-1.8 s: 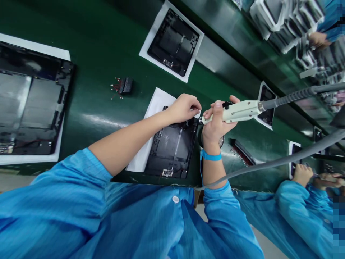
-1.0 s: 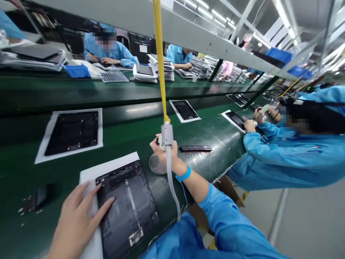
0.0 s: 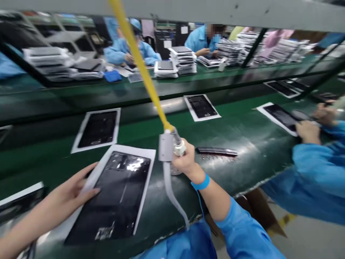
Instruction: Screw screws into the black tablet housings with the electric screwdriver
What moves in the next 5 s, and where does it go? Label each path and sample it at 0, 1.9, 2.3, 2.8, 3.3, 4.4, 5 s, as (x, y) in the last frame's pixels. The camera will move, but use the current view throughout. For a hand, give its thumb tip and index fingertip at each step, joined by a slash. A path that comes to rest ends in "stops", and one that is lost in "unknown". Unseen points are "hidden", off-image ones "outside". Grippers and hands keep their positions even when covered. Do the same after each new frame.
white electric screwdriver: (179, 147) (185, 148) (185, 147) (184, 145) (184, 146) (186, 141) (185, 140)
black tablet housing on white sheet: (99, 129) (64, 124) (131, 193) (139, 202) (139, 202) (144, 197) (143, 197)
right hand: (164, 150)/(167, 145) (167, 150)/(174, 143) (167, 150)/(176, 142) (166, 150)/(175, 142) (166, 150)/(174, 142) (169, 143)/(178, 136) (169, 143)/(178, 137)

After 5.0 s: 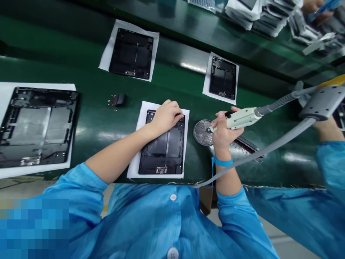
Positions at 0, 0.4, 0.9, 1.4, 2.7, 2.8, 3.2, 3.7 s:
white electric screwdriver: (240, 119) (240, 100) (217, 98) (209, 99) (240, 108) (243, 108) (214, 96) (206, 96)
right hand: (221, 112)/(229, 110) (215, 94)/(225, 88) (198, 93)/(207, 87) (191, 94)/(201, 89) (225, 101)/(233, 101) (227, 100)/(236, 100) (194, 90)/(204, 88) (187, 92)/(196, 89)

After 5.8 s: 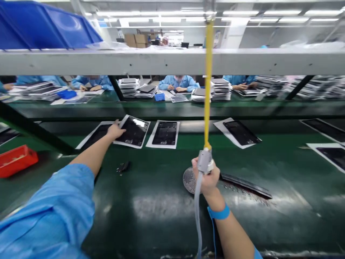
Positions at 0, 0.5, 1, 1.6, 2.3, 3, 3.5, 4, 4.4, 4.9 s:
white electric screwdriver: (208, 165) (190, 161) (198, 158) (210, 164) (212, 166) (209, 165) (209, 165) (213, 164) (212, 157) (211, 157)
black tablet housing on white sheet: (133, 132) (126, 140) stops
black tablet housing on white sheet: (165, 133) (165, 133) (165, 157) (164, 196) (165, 197) (165, 197) (165, 199) (167, 200) (169, 200) (170, 199)
right hand: (193, 162)/(196, 160) (183, 161)/(185, 153) (188, 158)/(192, 151) (195, 162)/(201, 158) (195, 165)/(202, 161) (194, 164)/(201, 159) (195, 164)/(200, 159) (195, 162)/(203, 158) (195, 155)/(204, 154) (196, 156)/(205, 154)

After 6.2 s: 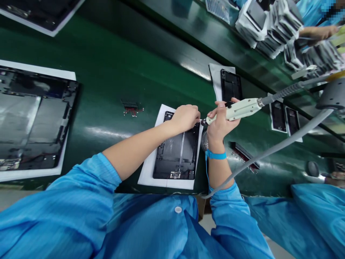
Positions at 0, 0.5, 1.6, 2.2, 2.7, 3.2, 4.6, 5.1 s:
white electric screwdriver: (238, 111) (249, 113) (244, 113) (233, 109) (248, 114) stops
left hand: (197, 120)/(197, 121) (199, 126)/(201, 126) (195, 121)/(203, 117) (196, 119)/(197, 121) (196, 127)/(200, 126) (197, 127)/(197, 128) stops
right hand: (223, 102)/(229, 102) (233, 103)/(241, 101) (227, 103)/(235, 102) (218, 102)/(224, 101) (233, 104)/(239, 103) (231, 101)/(237, 102) (232, 103)/(237, 103) (229, 104)/(236, 104)

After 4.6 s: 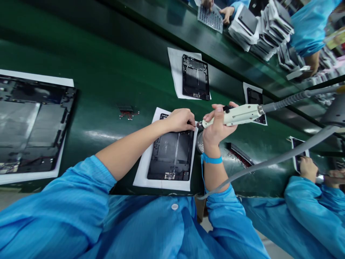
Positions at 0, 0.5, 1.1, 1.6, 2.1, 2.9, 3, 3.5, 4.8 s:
white electric screwdriver: (237, 115) (236, 115) (237, 115) (238, 116) (236, 116) (228, 113) (228, 113) (226, 112) (245, 125)
left hand: (193, 129)/(193, 130) (194, 130)/(192, 130) (193, 130)/(192, 130) (192, 129)/(192, 129) (193, 129)/(193, 130) (191, 121)/(194, 123) stops
right hand: (222, 105)/(228, 105) (219, 106)/(227, 106) (221, 105)/(227, 105) (221, 106)/(228, 106) (220, 105)/(226, 105) (214, 105)/(221, 104) (214, 105)/(221, 104) (212, 104)/(218, 104) (232, 117)/(241, 115)

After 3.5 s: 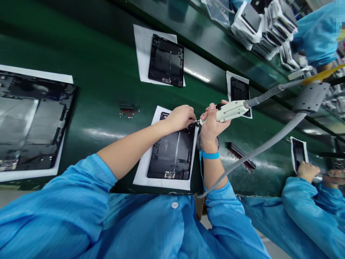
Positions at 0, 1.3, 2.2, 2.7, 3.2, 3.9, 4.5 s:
white electric screwdriver: (227, 112) (246, 125) (239, 113) (228, 112) (226, 112) (210, 106) (240, 137)
left hand: (191, 120)/(193, 123) (192, 120)/(192, 122) (192, 120)/(196, 121) (192, 120)/(196, 121) (191, 120)/(195, 121) (188, 119)/(190, 119) (152, 162)/(143, 155)
right hand: (213, 103)/(219, 104) (233, 117)/(242, 115) (224, 104)/(233, 102) (214, 103)/(222, 100) (212, 104)/(219, 103) (198, 99)/(202, 100) (226, 127)/(232, 124)

